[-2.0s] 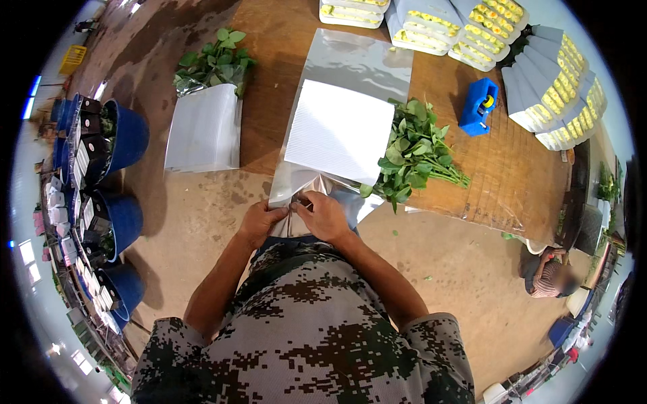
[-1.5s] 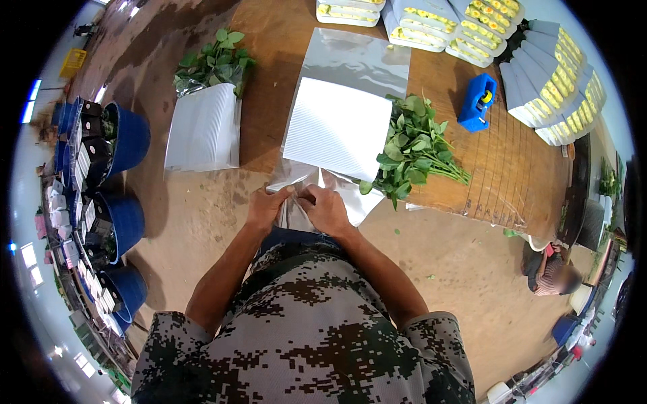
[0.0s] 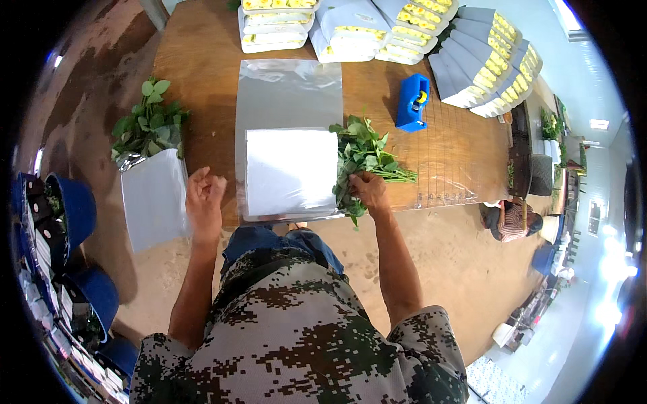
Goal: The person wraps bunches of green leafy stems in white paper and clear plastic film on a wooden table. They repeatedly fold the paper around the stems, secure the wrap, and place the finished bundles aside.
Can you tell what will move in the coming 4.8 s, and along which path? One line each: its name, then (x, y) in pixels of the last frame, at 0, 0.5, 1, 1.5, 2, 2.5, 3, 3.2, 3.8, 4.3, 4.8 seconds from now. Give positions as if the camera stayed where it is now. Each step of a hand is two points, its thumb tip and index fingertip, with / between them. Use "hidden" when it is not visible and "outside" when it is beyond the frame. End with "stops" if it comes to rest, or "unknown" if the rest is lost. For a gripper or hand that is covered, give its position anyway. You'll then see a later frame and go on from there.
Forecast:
rose bunch in white corrugated paper: (313, 172) (313, 172) (313, 172) (313, 172) (313, 172) (305, 174) (304, 172) (308, 167) (304, 152) (313, 164) (312, 164)
clear plastic film sheet: (290, 162) (289, 155) (281, 151) (279, 159) (286, 156) (284, 162) (285, 158) (282, 151) (273, 139) (290, 117) (291, 125)
left hand: (224, 179)/(215, 170) (243, 185)/(236, 185) (232, 188)/(223, 181) (232, 188)/(221, 181) (243, 182)/(229, 176) (251, 178)/(235, 171) (250, 181)/(234, 172) (254, 179)/(238, 171) (237, 165)/(249, 174) (259, 96)/(254, 100) (259, 115)/(264, 112)
right hand: (351, 176)/(350, 182) (354, 175)/(354, 178) (411, 113)/(412, 118) (408, 130)/(407, 134) (364, 156)/(362, 142) (326, 160)/(324, 145) (341, 129)/(349, 112) (286, 214)/(274, 173) (287, 188)/(272, 129) (276, 217)/(264, 164) (275, 191)/(275, 140)

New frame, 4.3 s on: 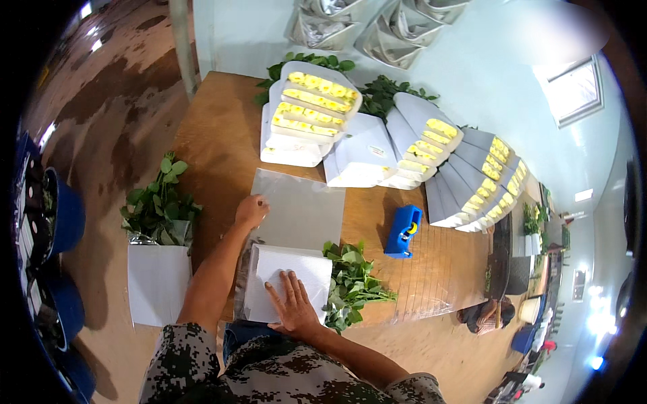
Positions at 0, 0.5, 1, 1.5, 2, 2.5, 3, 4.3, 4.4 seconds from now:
rose bunch in white corrugated paper: (308, 285) (309, 289) (301, 291) (305, 286) (304, 289) (301, 288) (299, 287) (291, 282) (295, 289)
clear plastic film sheet: (293, 230) (297, 253) (282, 287) (285, 280) (292, 288) (287, 288) (280, 287) (272, 285) (279, 289)
left hand: (269, 205)/(263, 205) (271, 239)/(275, 236) (243, 275)/(247, 261) (253, 284)/(243, 280) (249, 286)/(241, 280) (241, 286)/(236, 276) (238, 288)/(232, 274) stops
right hand: (271, 325)/(268, 282) (276, 309)/(283, 268) (296, 287)/(298, 288) (288, 292)/(287, 291) (362, 289)/(359, 286) (374, 287)/(373, 282) (402, 236)/(400, 239) (288, 329)/(296, 328) (271, 318)/(280, 319)

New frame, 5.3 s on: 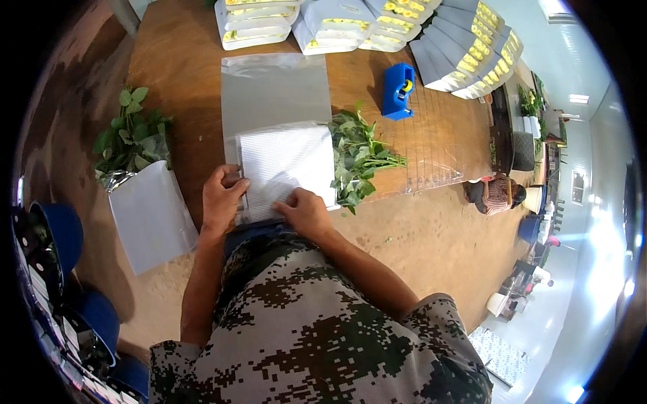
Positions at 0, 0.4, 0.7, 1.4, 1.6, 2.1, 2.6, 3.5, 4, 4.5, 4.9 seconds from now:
rose bunch in white corrugated paper: (306, 168) (309, 168) (306, 169) (309, 166) (311, 166) (311, 168) (308, 167) (314, 166) (310, 177) (118, 217) (119, 207)
clear plastic film sheet: (290, 172) (290, 172) (282, 173) (285, 172) (286, 171) (285, 173) (287, 173) (293, 175) (291, 187) (125, 241) (122, 224)
left hand: (248, 182)/(241, 171) (239, 181)/(231, 170) (228, 183)/(215, 172) (344, 208)/(328, 191) (346, 208)/(328, 193) (347, 207)/(330, 194) (347, 206)/(336, 196) (321, 143)/(306, 141) (322, 139)/(294, 140) (79, 245)/(88, 252) (91, 228)/(93, 236)
right hand: (281, 199)/(295, 202) (351, 151)/(347, 159) (337, 168)/(340, 172) (378, 131)/(379, 133) (400, 96)/(400, 102) (392, 115)/(393, 120) (332, 160)/(337, 158) (327, 229)/(335, 233) (333, 213)/(316, 204) (169, 219)/(167, 197) (157, 194)/(164, 190)

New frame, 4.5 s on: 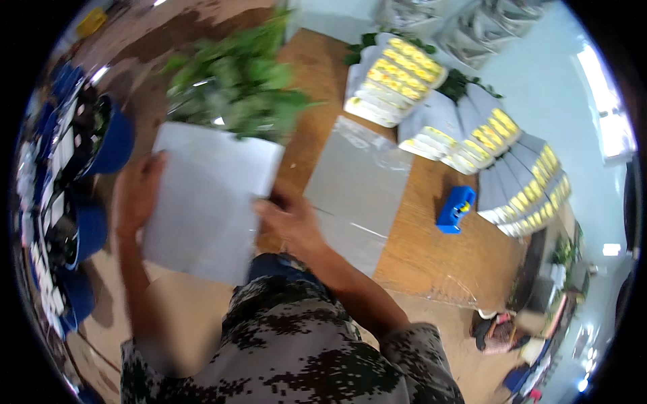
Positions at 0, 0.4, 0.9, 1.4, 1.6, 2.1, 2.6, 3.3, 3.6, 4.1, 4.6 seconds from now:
rose bunch in white corrugated paper: (220, 167) (207, 164) (198, 166) stops
rose bunch in white corrugated paper: (404, 66) (404, 66) (404, 66) (405, 60) (405, 57) (450, 116) (437, 256) (398, 280) (355, 239) stops
clear plastic film sheet: (212, 187) (201, 177) (193, 178) stops
left hand: (167, 155)/(162, 168) (169, 156)/(162, 163) (312, 21)/(305, 29) (384, 37)/(378, 52) (376, 36)/(376, 52) (405, 112)/(397, 93) (403, 245)/(414, 210) (366, 266)/(386, 274) (333, 250)/(354, 261) (327, 243)/(345, 252) (326, 247)/(341, 255)
right hand: (260, 201)/(262, 187) (246, 179)/(248, 182) (443, 123)/(430, 123) (437, 73)/(418, 80) (434, 71)/(413, 74) (471, 166)/(447, 150) (459, 304)/(449, 281) (429, 281)/(441, 249) (355, 180)/(360, 192) (338, 181)/(344, 189) (342, 179)/(346, 193)

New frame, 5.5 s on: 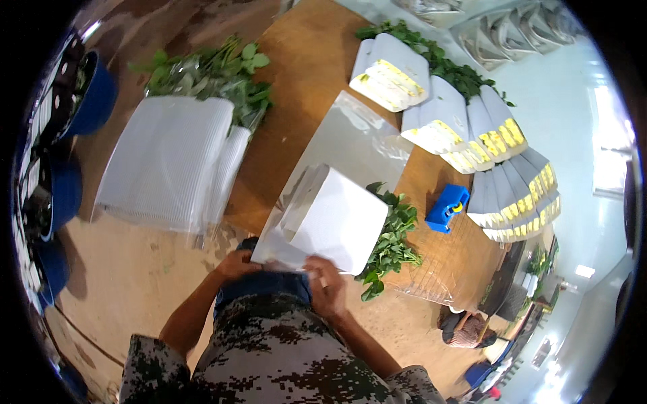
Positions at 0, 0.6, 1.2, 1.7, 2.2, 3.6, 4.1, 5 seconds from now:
clear plastic film sheet: (344, 162) (392, 194) (390, 210) (362, 245) (353, 235) (380, 238) (403, 257) (400, 223)
left hand: (261, 269)/(258, 262) (273, 260)/(272, 260) (279, 266)/(277, 262) (279, 259)/(275, 255) (250, 261)/(246, 251) (274, 268)/(273, 264) (272, 243)/(278, 233) (290, 211)/(283, 202)
right hand: (313, 270)/(311, 261) (277, 269)/(290, 255) (285, 270)/(295, 258) (285, 274)/(293, 265) (298, 272)/(299, 271) (293, 279)/(297, 279) (347, 289)/(353, 283) (370, 244)/(368, 245)

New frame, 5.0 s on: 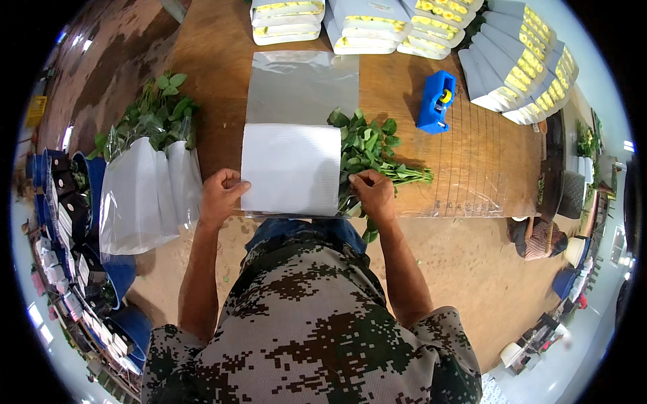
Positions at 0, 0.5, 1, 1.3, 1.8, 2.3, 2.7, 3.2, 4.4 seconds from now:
clear plastic film sheet: (297, 146) (293, 147) (293, 149) (290, 150) (297, 148) (286, 157) (288, 156) (280, 152) (311, 122)
left hand: (247, 184)/(240, 178) (243, 187)/(237, 190) (242, 187)/(234, 192) (241, 189)/(235, 194) (250, 185)/(243, 191) (256, 182)/(251, 187) (258, 183)/(253, 185) (256, 186)/(250, 188) (272, 108)/(271, 115)
right hand: (352, 178)/(354, 180) (393, 154)/(397, 157) (439, 111)/(437, 117) (437, 129)/(436, 134) (396, 152)/(395, 142) (341, 178)/(334, 162) (337, 165)/(334, 146) (306, 195)/(309, 158) (286, 208)/(287, 154)

